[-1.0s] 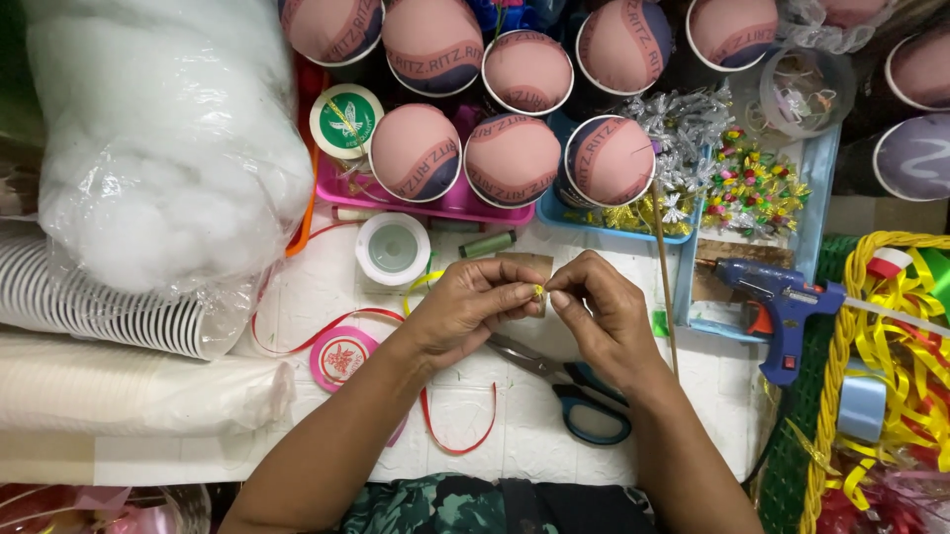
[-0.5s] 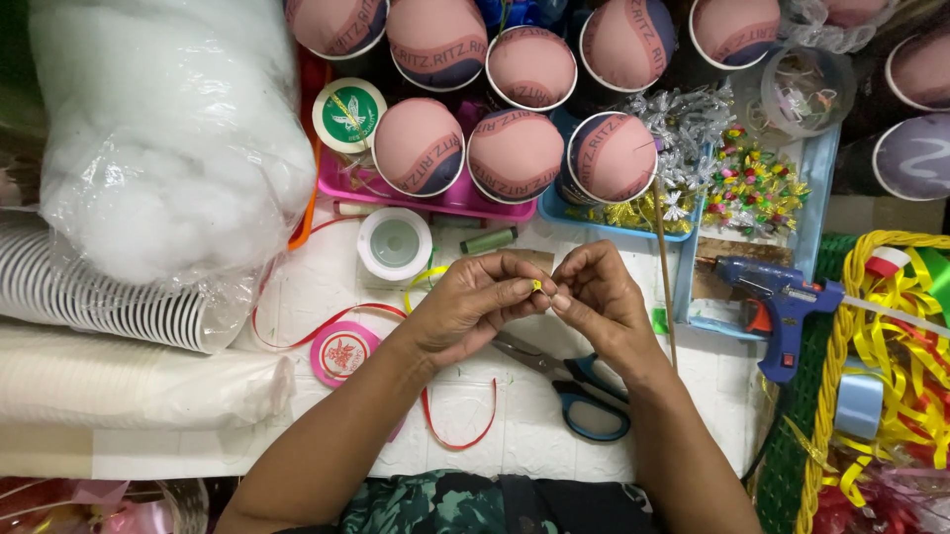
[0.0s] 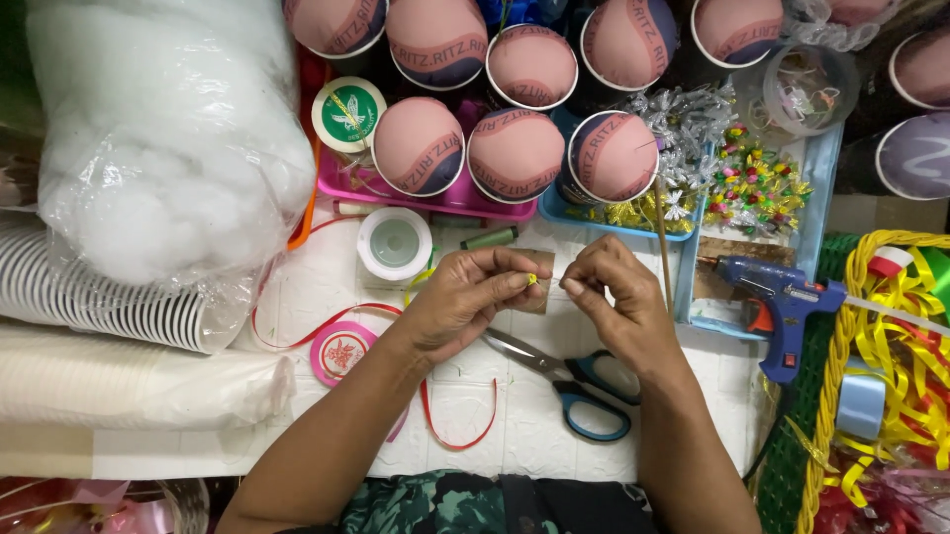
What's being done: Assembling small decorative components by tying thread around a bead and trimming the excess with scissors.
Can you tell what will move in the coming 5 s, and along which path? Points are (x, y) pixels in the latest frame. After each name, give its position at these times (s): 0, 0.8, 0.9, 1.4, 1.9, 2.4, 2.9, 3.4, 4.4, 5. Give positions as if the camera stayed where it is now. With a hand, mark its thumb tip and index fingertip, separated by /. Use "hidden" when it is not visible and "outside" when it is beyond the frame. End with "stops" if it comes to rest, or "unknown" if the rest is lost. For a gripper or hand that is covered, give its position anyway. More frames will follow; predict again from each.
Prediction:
small yellow bead ornament with thread: (533, 279) (538, 293) (538, 293) (538, 295) (540, 295) (539, 299) (533, 284) (528, 282) (525, 276) (525, 269)
left hand: (527, 277)/(536, 267) (531, 289)/(537, 279) (532, 290)/(538, 280) (533, 290)/(540, 281) (532, 292)/(540, 282) (534, 297)/(541, 284) (533, 283)/(540, 271) (527, 280)/(532, 267) (521, 277)/(528, 258) (520, 267)/(515, 244)
right hand: (569, 279)/(562, 287) (562, 292)/(549, 291) (561, 292)/(547, 292) (560, 293)/(549, 294) (561, 295)/(548, 296) (555, 296)/(544, 297) (538, 282)/(533, 286) (538, 279)/(528, 285) (535, 276)/(529, 274) (549, 264)/(539, 264)

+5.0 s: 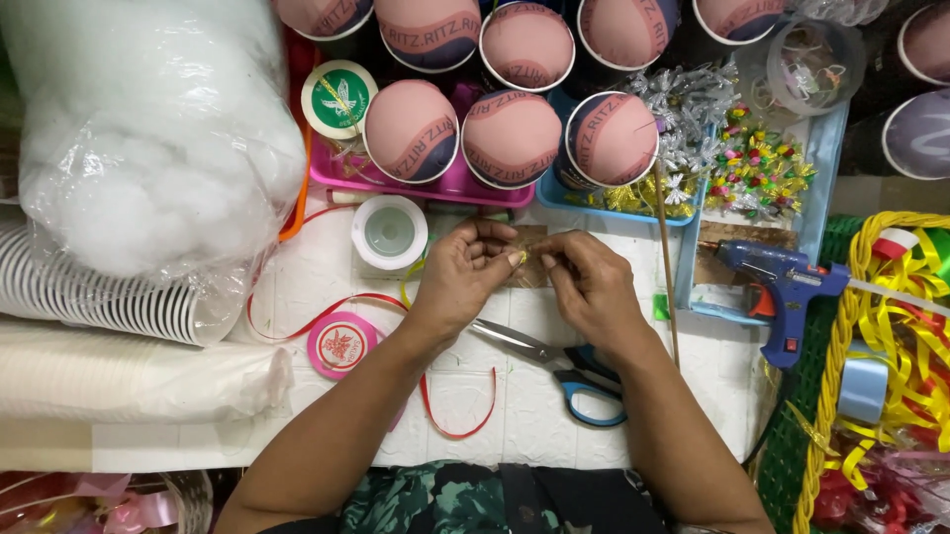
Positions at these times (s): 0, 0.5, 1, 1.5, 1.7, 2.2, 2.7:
small yellow bead ornament with thread: (522, 257) (523, 259) (526, 269) (529, 267) (530, 267) (528, 271) (533, 276)
left hand: (517, 255)/(512, 232) (519, 256)/(518, 234) (522, 265)/(524, 236) (522, 261)/(530, 248) (523, 262)/(533, 250) (524, 265)/(534, 249) (524, 271)/(540, 259)
right hand: (547, 251)/(537, 251) (538, 259)/(532, 255) (535, 265)/(529, 259) (537, 266)/(534, 263) (538, 266)/(535, 263) (538, 266)/(535, 264) (548, 272)/(536, 257)

